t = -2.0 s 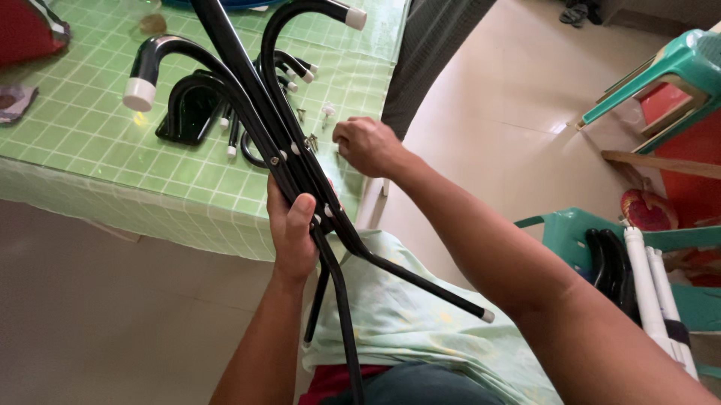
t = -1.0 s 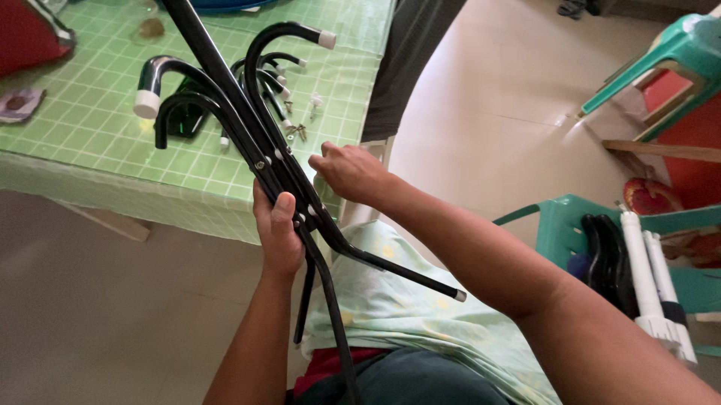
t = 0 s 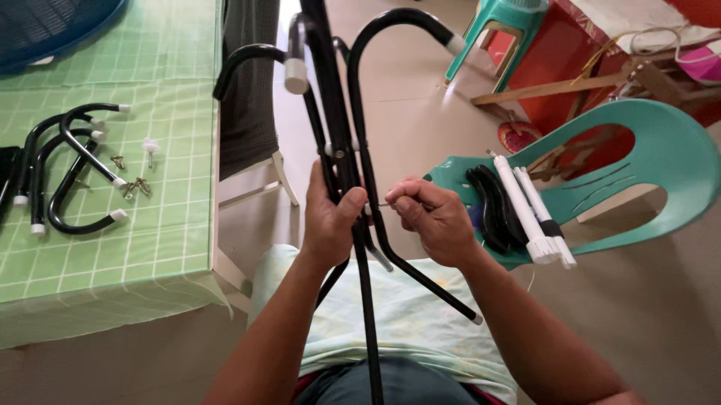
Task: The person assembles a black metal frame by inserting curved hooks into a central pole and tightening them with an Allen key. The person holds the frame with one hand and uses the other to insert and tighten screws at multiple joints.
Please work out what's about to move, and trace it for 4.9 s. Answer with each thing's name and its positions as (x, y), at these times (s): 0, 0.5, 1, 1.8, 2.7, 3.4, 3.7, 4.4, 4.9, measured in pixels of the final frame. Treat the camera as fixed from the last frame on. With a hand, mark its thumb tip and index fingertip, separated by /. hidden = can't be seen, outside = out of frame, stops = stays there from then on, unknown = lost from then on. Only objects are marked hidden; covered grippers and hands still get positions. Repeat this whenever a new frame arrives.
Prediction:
black metal coat rack frame: (341, 152) (367, 159) (382, 163) (376, 159) (357, 150) (364, 152) (373, 154) (377, 160) (369, 157)
silver Allen key: hidden hidden hidden hidden (426, 187) (414, 199) (413, 206) (417, 199) (411, 221)
metal screw: (383, 205) (400, 208) (407, 212) (409, 209) (398, 202) (404, 205) (405, 209) (402, 208) (397, 205)
left hand: (359, 189)/(350, 167) (386, 192)/(374, 170) (400, 200)/(384, 177) (396, 193)/(378, 170) (377, 186)/(366, 165) (387, 188)/(372, 162) (392, 190)/(376, 164) (396, 194)/(376, 167) (386, 189)/(369, 165)
right hand: (399, 199)/(389, 202) (409, 204)/(404, 200) (416, 200)/(410, 224) (422, 203)/(429, 223) (424, 192)/(425, 176) (412, 204)/(411, 197) (417, 201)/(417, 199) (422, 172)/(424, 171) (412, 249)/(415, 241)

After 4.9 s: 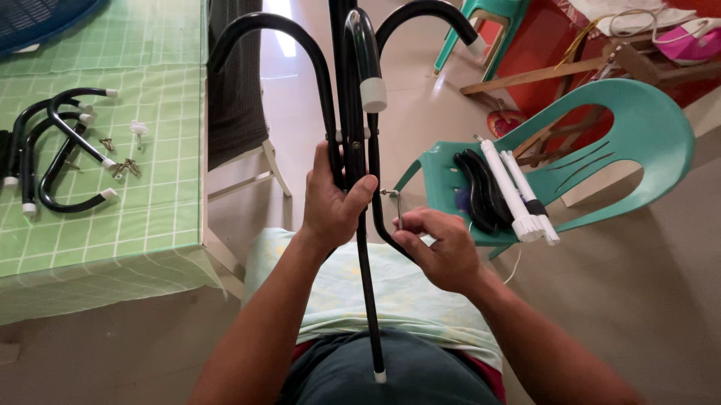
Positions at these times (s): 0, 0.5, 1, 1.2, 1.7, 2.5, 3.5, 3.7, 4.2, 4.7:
black metal coat rack frame: (355, 144) (360, 150) (354, 147) (359, 154) (343, 150) (349, 156) (379, 123) (386, 115) (387, 121) (395, 134)
silver Allen key: (399, 208) (401, 187) (403, 205) (403, 188) (391, 208) (395, 211) hidden hidden hidden hidden
left hand: (373, 176)/(355, 153) (379, 183)/(362, 158) (373, 178)/(353, 159) (378, 187)/(359, 161) (363, 179)/(343, 161) (370, 187)/(351, 167) (392, 147)/(369, 109) (399, 138)/(381, 110) (396, 150)/(377, 120) (380, 182)/(366, 152)
right hand: (400, 236)/(404, 228) (399, 154)/(402, 161) (398, 224)/(411, 213) (397, 155)/(403, 148) (389, 247)/(394, 232) (385, 247)/(395, 229) (396, 140)/(407, 166) (406, 139)/(415, 157) (477, 122)/(463, 141) (419, 54)/(418, 73)

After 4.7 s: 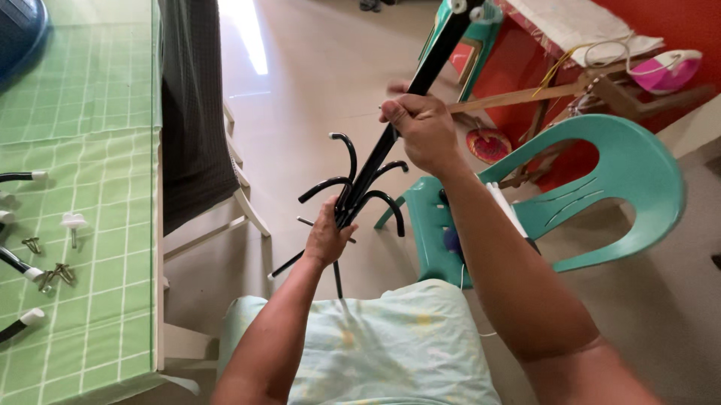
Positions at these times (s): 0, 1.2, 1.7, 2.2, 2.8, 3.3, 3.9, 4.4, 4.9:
black metal coat rack frame: (366, 174) (328, 224) (323, 225) (321, 231) (321, 231) (321, 231) (321, 231) (328, 222) (329, 226)
black curved hook with white caps: (9, 256) (9, 256) (9, 256) outside outside (98, 199) (378, 185) (357, 165) (354, 154)
metal screw: (65, 275) (65, 275) (65, 275) (65, 275) (81, 261) (208, 230) hidden hidden hidden
left hand: (355, 226)/(337, 195) (333, 216)/(325, 199) (293, 222)/(280, 201) (24, 248)/outside outside (178, 251)/(156, 247) (369, 219)/(359, 215) (356, 199)/(335, 192) (356, 200)/(338, 197)
right hand: (383, 103)/(383, 122) (329, 248)/(326, 241) (304, 235)/(294, 245) (62, 279)/(69, 255) (78, 266)/(94, 246) (223, 228)/(220, 227) (372, 206)/(365, 192) (355, 175)/(346, 174) (348, 175)/(343, 171)

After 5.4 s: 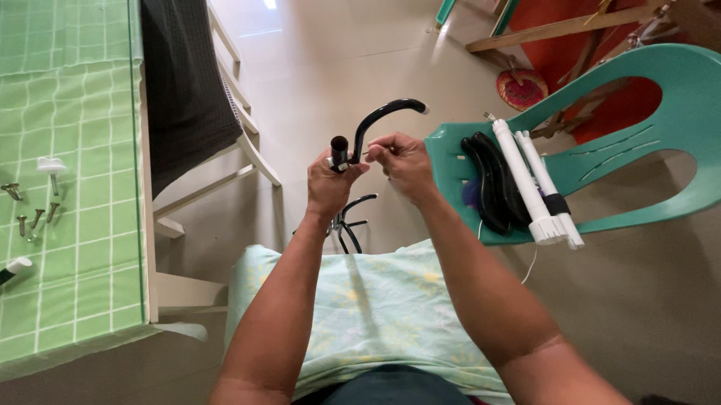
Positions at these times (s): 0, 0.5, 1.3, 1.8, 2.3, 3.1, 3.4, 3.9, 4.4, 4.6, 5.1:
black metal coat rack frame: (339, 191) (340, 191) (341, 197) (346, 202) (346, 201) (347, 204) (346, 204) (346, 206) stops
black curved hook with white caps: (373, 116) (374, 117) (377, 125) (381, 126) (379, 135) (382, 137) stops
metal screw: (365, 153) (364, 155) hidden hidden hidden hidden hidden hidden (376, 169) stops
left hand: (369, 165)/(353, 165) (370, 168)/(359, 163) (371, 167)/(358, 164) (372, 170)/(368, 167) (373, 172)/(366, 170) (373, 180)/(374, 177) (372, 182)/(370, 179) (372, 181)/(370, 174) (377, 183)/(369, 182) stops
right hand: (373, 148)/(372, 148) (368, 145)/(366, 146) (367, 153)/(364, 151) (373, 158)/(369, 156) (369, 161)/(366, 162) (373, 172)/(377, 165) (372, 165)/(373, 180) (370, 163)/(369, 170) (396, 166)/(391, 166) (383, 164)/(380, 163) (383, 167)/(380, 167)

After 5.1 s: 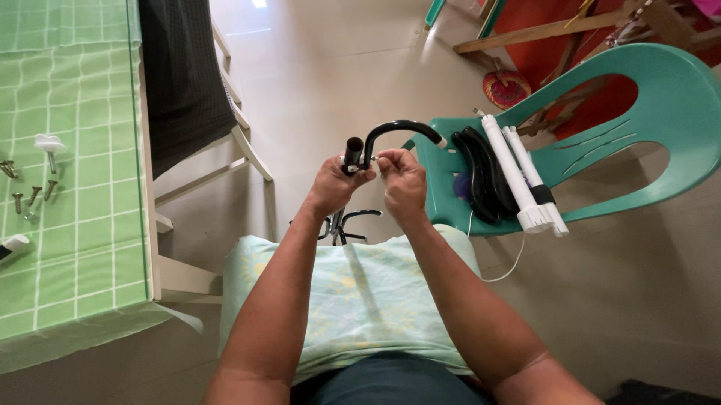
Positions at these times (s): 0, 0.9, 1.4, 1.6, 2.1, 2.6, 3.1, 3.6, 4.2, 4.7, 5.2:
silver Allen key: (381, 160) (381, 154) (386, 168) (382, 154) (381, 170) (380, 154) (380, 172) (376, 158) (371, 179) (375, 183) (369, 167)
left hand: (375, 173)/(365, 172) (371, 173)/(364, 171) (374, 174)/(369, 172) (373, 175)/(368, 175) (372, 175)/(367, 173) (373, 177)/(366, 175) (372, 176)/(365, 176) (369, 182)/(365, 176) (364, 184)/(360, 178) (366, 190)/(351, 181) (366, 188)/(356, 174)
right hand: (381, 159)/(379, 158) (383, 133)/(383, 128) (386, 191)/(385, 196) (385, 139)/(386, 144) (380, 193)/(377, 182) (380, 132)/(381, 123) (377, 199)/(380, 195) (377, 134)/(376, 151) (373, 163)/(371, 195) (372, 160)/(378, 190) (372, 166)/(369, 175)

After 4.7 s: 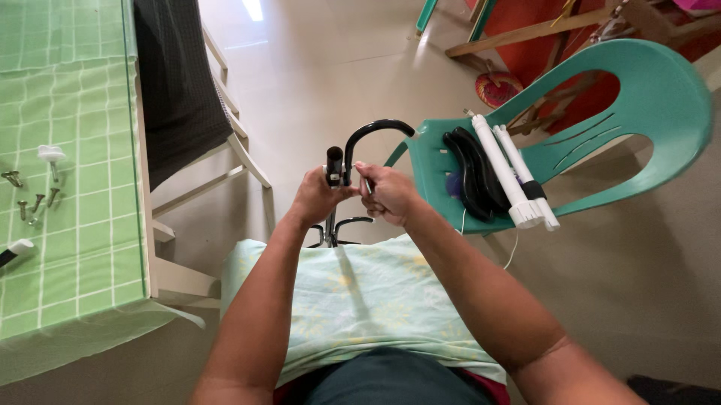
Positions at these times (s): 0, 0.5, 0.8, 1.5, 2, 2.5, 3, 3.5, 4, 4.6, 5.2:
black metal coat rack frame: (331, 207) (332, 210) (327, 209) (319, 210) (316, 216) (326, 201) (326, 201) (326, 201) (338, 198) stops
silver Allen key: (366, 183) (361, 169) (359, 168) (354, 166) (361, 195) (93, 218) hidden hidden hidden hidden hidden
metal screw: (53, 196) (53, 196) (53, 196) (53, 196) (53, 196) (72, 194) (91, 191) (303, 220) (359, 181) stops
left hand: (358, 190)/(344, 182) (358, 189)/(348, 176) (358, 186)/(342, 174) (348, 189)/(339, 174) (347, 197)/(331, 172) (99, 206)/(85, 194) (59, 219)/(57, 216) (280, 258)/(254, 245) (357, 191)/(337, 177) (353, 186)/(336, 174) (351, 187)/(335, 174)
right hand: (363, 161)/(370, 190) (363, 167)/(361, 176) (365, 162)/(362, 172) (364, 165)/(356, 174) (364, 198)/(356, 196) (164, 209)/(165, 199) (85, 192)/(89, 183) (307, 222)/(309, 218) (365, 183)/(362, 179) (358, 177)/(359, 173) (361, 176)/(356, 172)

